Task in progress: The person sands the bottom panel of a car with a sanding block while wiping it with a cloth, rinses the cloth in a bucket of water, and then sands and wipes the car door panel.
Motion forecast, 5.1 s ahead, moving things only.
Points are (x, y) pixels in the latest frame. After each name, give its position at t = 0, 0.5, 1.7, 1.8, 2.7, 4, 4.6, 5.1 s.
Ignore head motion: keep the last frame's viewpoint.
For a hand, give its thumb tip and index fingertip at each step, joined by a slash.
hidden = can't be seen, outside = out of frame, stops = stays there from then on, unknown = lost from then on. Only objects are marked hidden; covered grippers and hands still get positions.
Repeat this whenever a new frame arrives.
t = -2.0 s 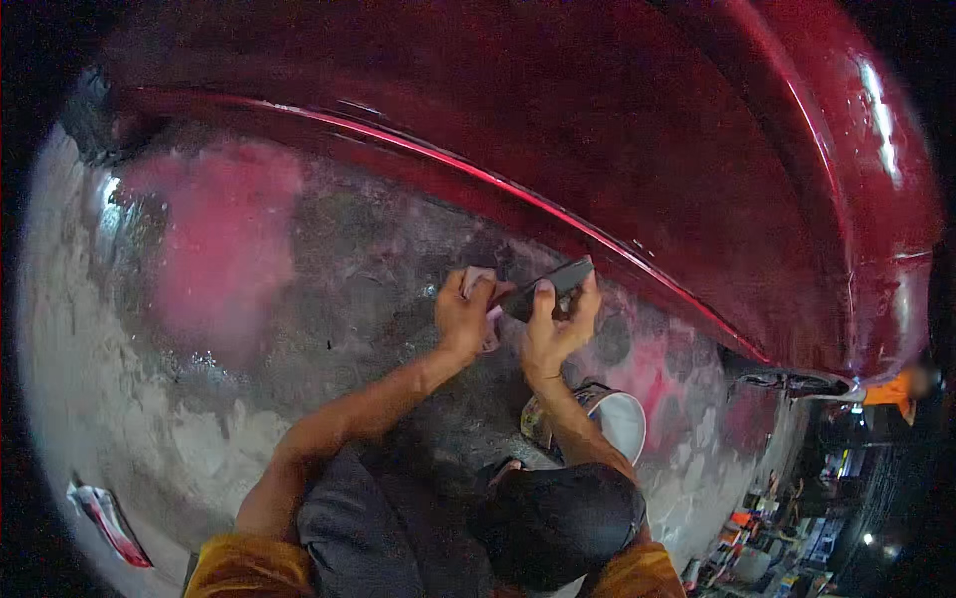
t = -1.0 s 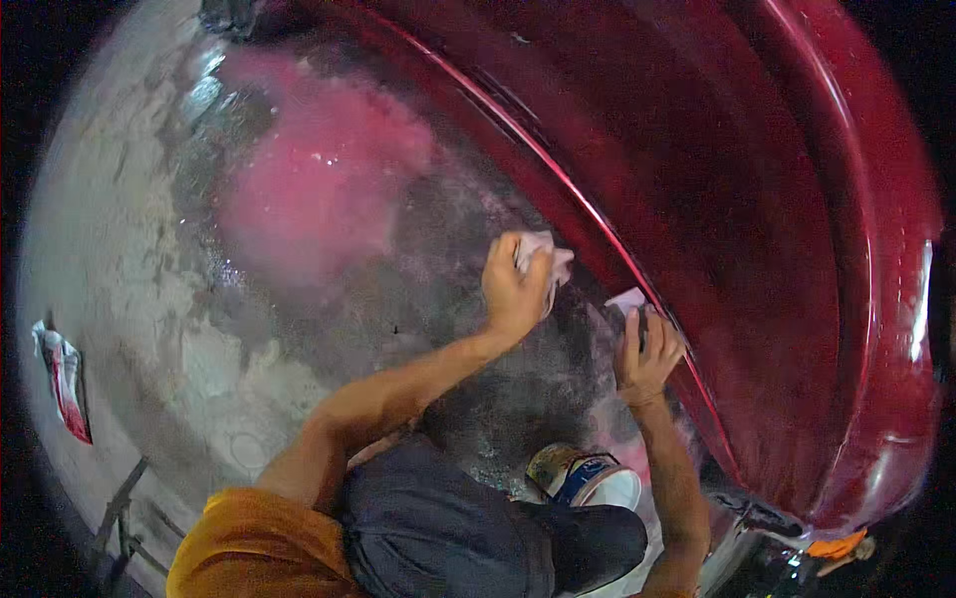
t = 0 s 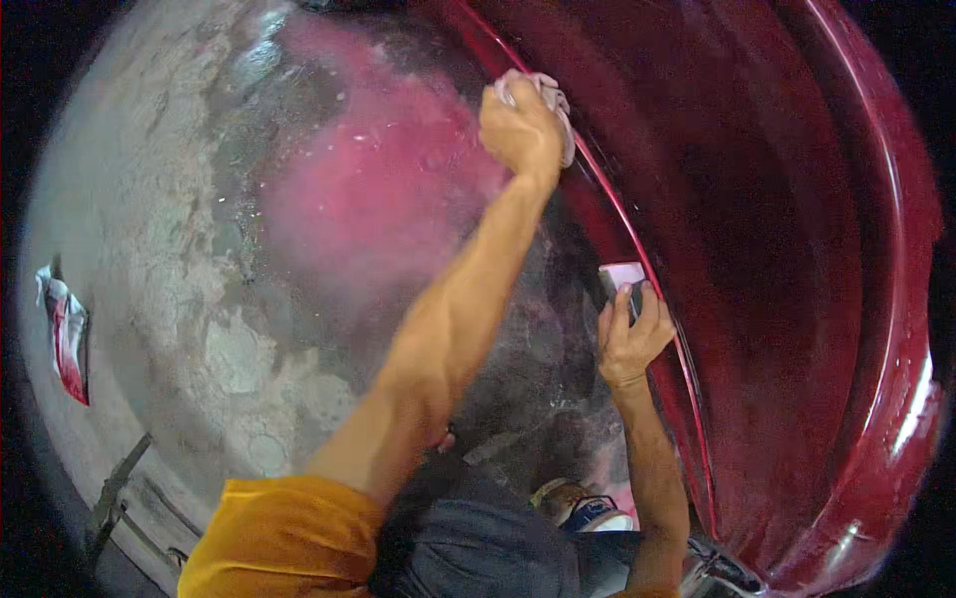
pink sanding block wrapped in dark sandpaper: (626, 289) (571, 190) (603, 258) (643, 333) (608, 285) (637, 343) (665, 401) (677, 423)
pale pink cloth: (544, 105) (537, 95) (482, 69) (504, 94) (534, 160) (618, 289) (664, 337) (663, 360)
left hand: (514, 76)/(538, 82) (523, 67)/(519, 82) (475, 38)/(479, 40) (493, 69)/(468, 74) (542, 132)/(530, 133) (618, 289)/(632, 275) (642, 339)/(660, 344) (655, 357)/(672, 365)
right hand: (615, 310)/(628, 293) (571, 221)/(583, 199) (589, 299)/(605, 273) (626, 347)/(643, 326) (589, 310)/(608, 298) (670, 384)/(651, 384) (676, 422)/(682, 405) (693, 443)/(693, 434)

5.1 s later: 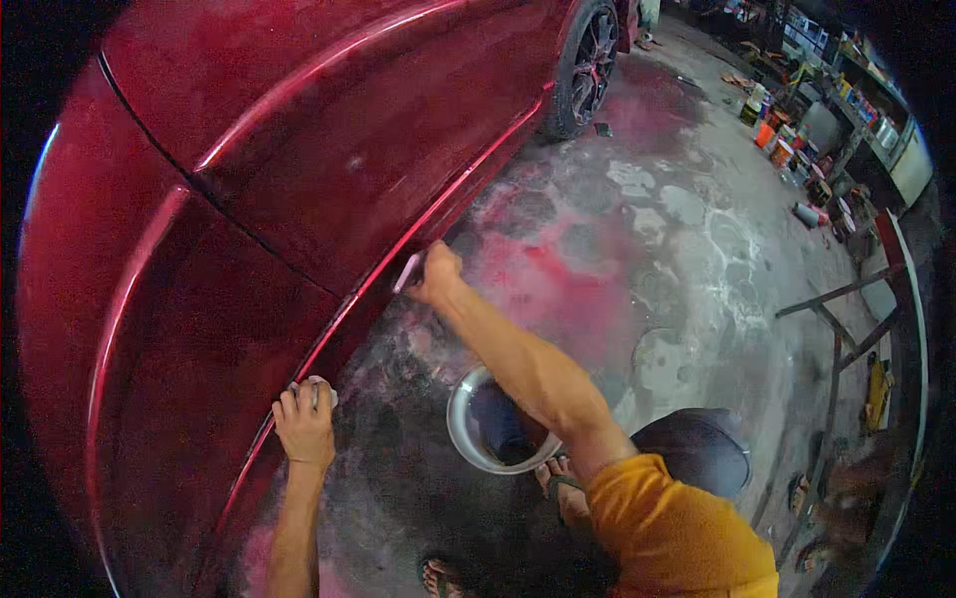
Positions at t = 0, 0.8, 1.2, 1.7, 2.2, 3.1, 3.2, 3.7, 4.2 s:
pink sanding block wrapped in dark sandpaper: (414, 271) (460, 128) (528, 275) (529, 343) (521, 351) stops
pale pink cloth: (320, 393) (391, 378) (504, 414) hidden hidden hidden hidden hidden hidden
left hand: (322, 399)/(319, 382) (389, 355)/(383, 350) (514, 402)/(501, 388) (523, 415)/(512, 397) (516, 411)/(505, 388) (511, 419)/(505, 393) (516, 416)/(508, 391) (498, 426)/(494, 416) (514, 425)/(505, 408)
right hand: (432, 231)/(421, 240) (485, 105)/(484, 123) (534, 243)/(522, 252) (532, 332)/(535, 316) (521, 345)/(530, 319) (521, 346)/(527, 322) (523, 344)/(527, 320) (523, 345)/(532, 321) (526, 343)/(528, 328)

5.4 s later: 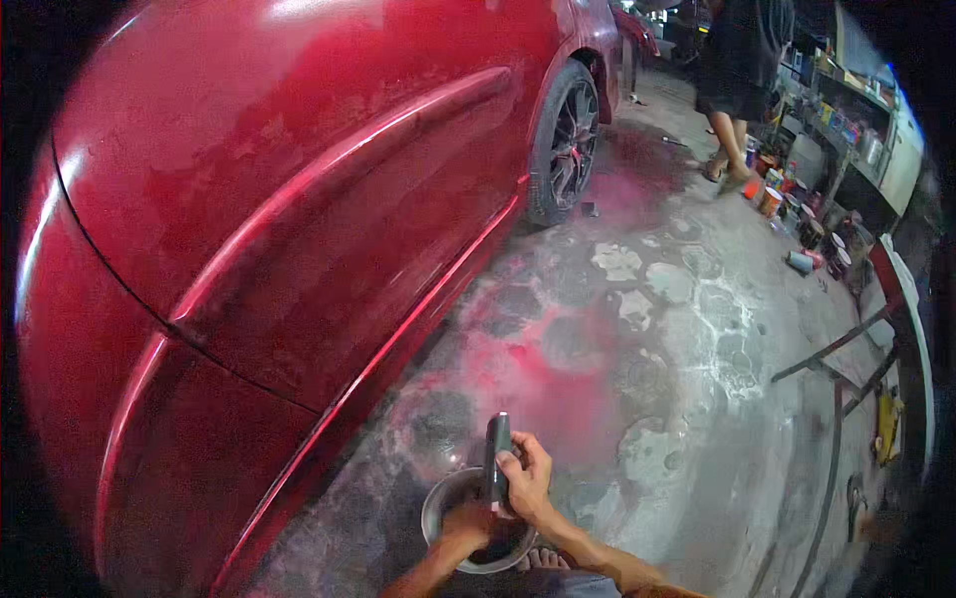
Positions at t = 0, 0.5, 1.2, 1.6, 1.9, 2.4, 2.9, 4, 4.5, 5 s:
left hand: (507, 520)/(490, 508) (501, 518)/(491, 502) (508, 518)/(493, 503) (507, 511)/(496, 494) (510, 511)/(501, 497) (496, 516)/(485, 506) (509, 516)/(506, 500) (502, 513)/(492, 503) (512, 531)/(507, 516) (515, 547)/(509, 544)

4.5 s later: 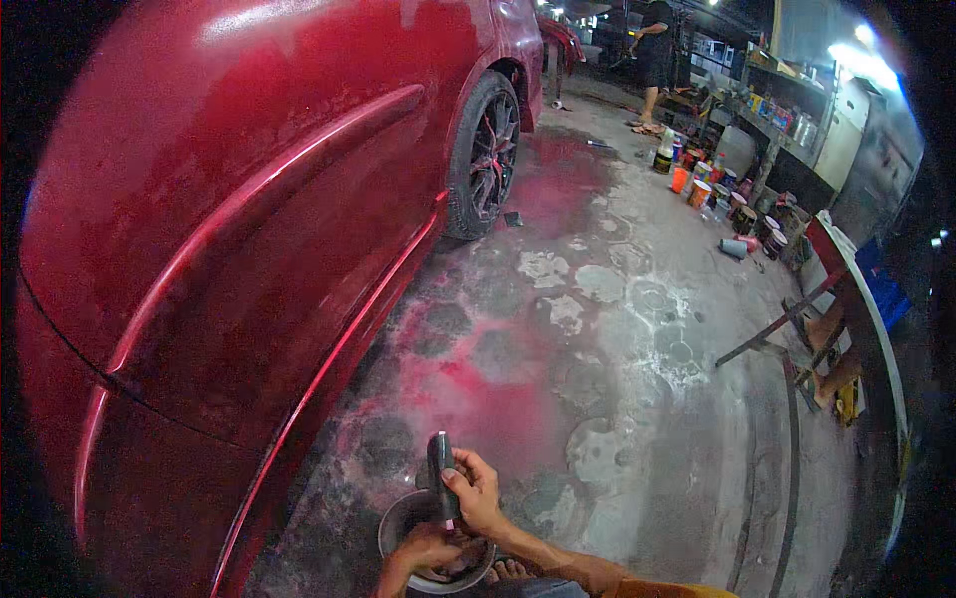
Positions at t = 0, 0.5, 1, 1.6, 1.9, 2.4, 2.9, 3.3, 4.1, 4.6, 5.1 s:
pink sanding block wrapped in dark sandpaper: (442, 480) (441, 480) (442, 480) (444, 478) (443, 480) (444, 479) (444, 479) (443, 479) (467, 441) (468, 436) (471, 456)
left hand: (473, 547)/(467, 533) (481, 562)/(475, 559) (459, 534)/(447, 538) (482, 553)/(477, 548) (480, 554)/(481, 549) (470, 542)/(461, 538) (481, 543)/(467, 544) (472, 545)/(465, 541) (487, 511)/(478, 505) (489, 508)/(482, 504) (496, 535)/(490, 531)
right hand: (445, 471)/(443, 453) (443, 471)/(443, 454) (445, 472)/(443, 454) (444, 470)/(443, 454) (446, 472)/(444, 453) (447, 469)/(443, 453) (446, 470)/(444, 454) (446, 469)/(442, 454) (475, 437)/(480, 419) (472, 438)/(477, 418) (481, 442)/(472, 432)

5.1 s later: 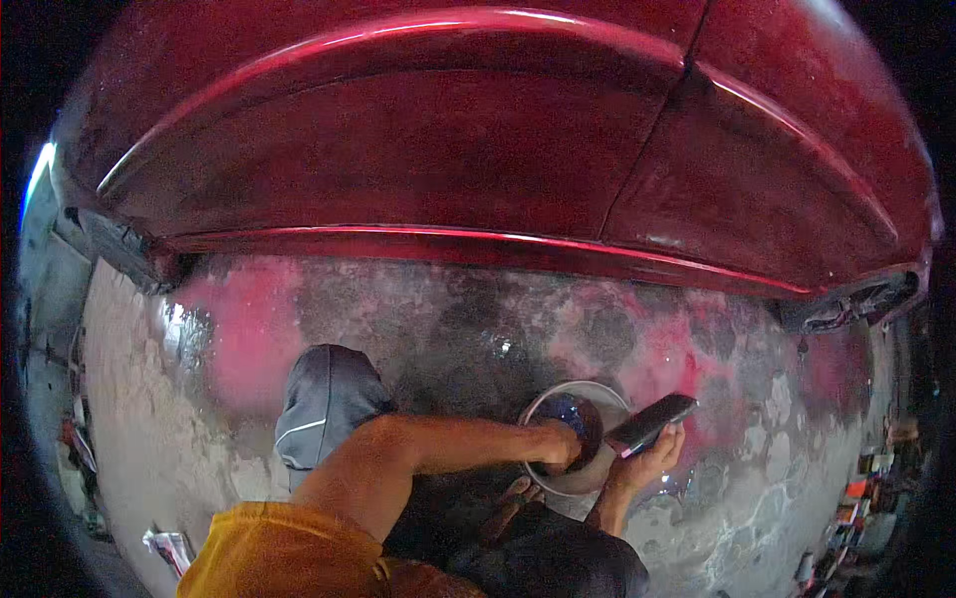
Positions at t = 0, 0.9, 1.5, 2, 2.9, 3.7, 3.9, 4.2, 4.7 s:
pink sanding block wrapped in dark sandpaper: (651, 423) (643, 424) (639, 420) (638, 419) (650, 436) (633, 433) (636, 436) stops
left hand: (553, 465)/(553, 458) (574, 449)/(572, 441) (573, 454)/(577, 440) (575, 443)/(571, 431) (568, 438)/(561, 427) (568, 451)/(558, 431) (578, 431)/(565, 425) (582, 412)/(580, 407) (572, 424)/(577, 415)
right hand: (672, 428)/(671, 413) (667, 425)/(662, 414) (656, 422)/(658, 409) (658, 422)/(657, 410) (678, 444)/(664, 418) (653, 444)/(646, 428) (659, 445)/(647, 426) (669, 449)/(654, 425) (670, 451)/(657, 426)

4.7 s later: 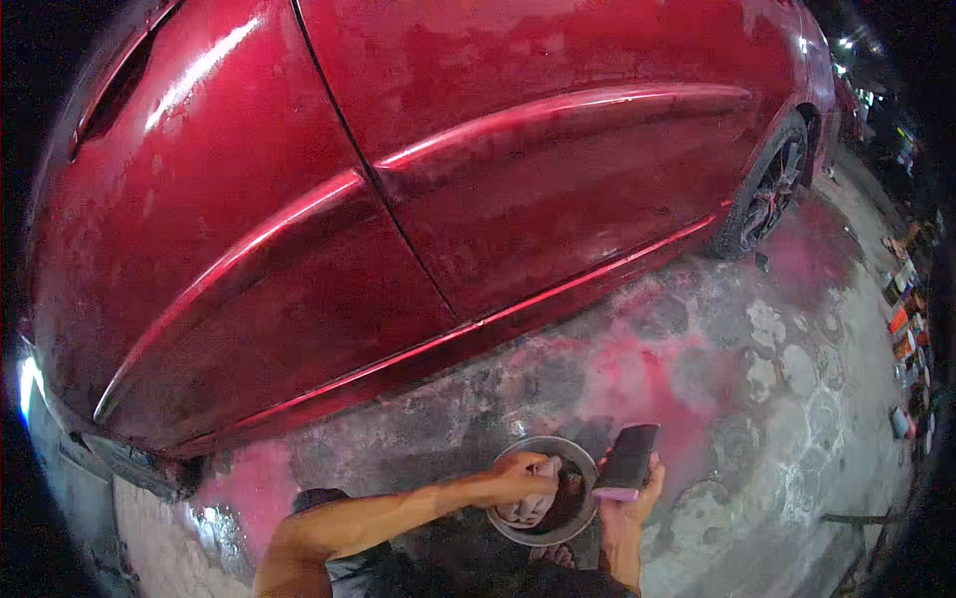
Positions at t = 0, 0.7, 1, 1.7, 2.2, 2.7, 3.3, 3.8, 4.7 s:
left hand: (552, 482)/(557, 471) (550, 510)/(560, 495) (555, 500)/(564, 486) (561, 499)/(568, 488) (564, 500)/(561, 489) (564, 498)/(552, 494) (555, 504)/(556, 487) stops
right hand: (660, 455)/(635, 441) (660, 453)/(635, 441) (665, 450)/(644, 440) (651, 455)/(628, 448) (645, 456)/(625, 451) stops

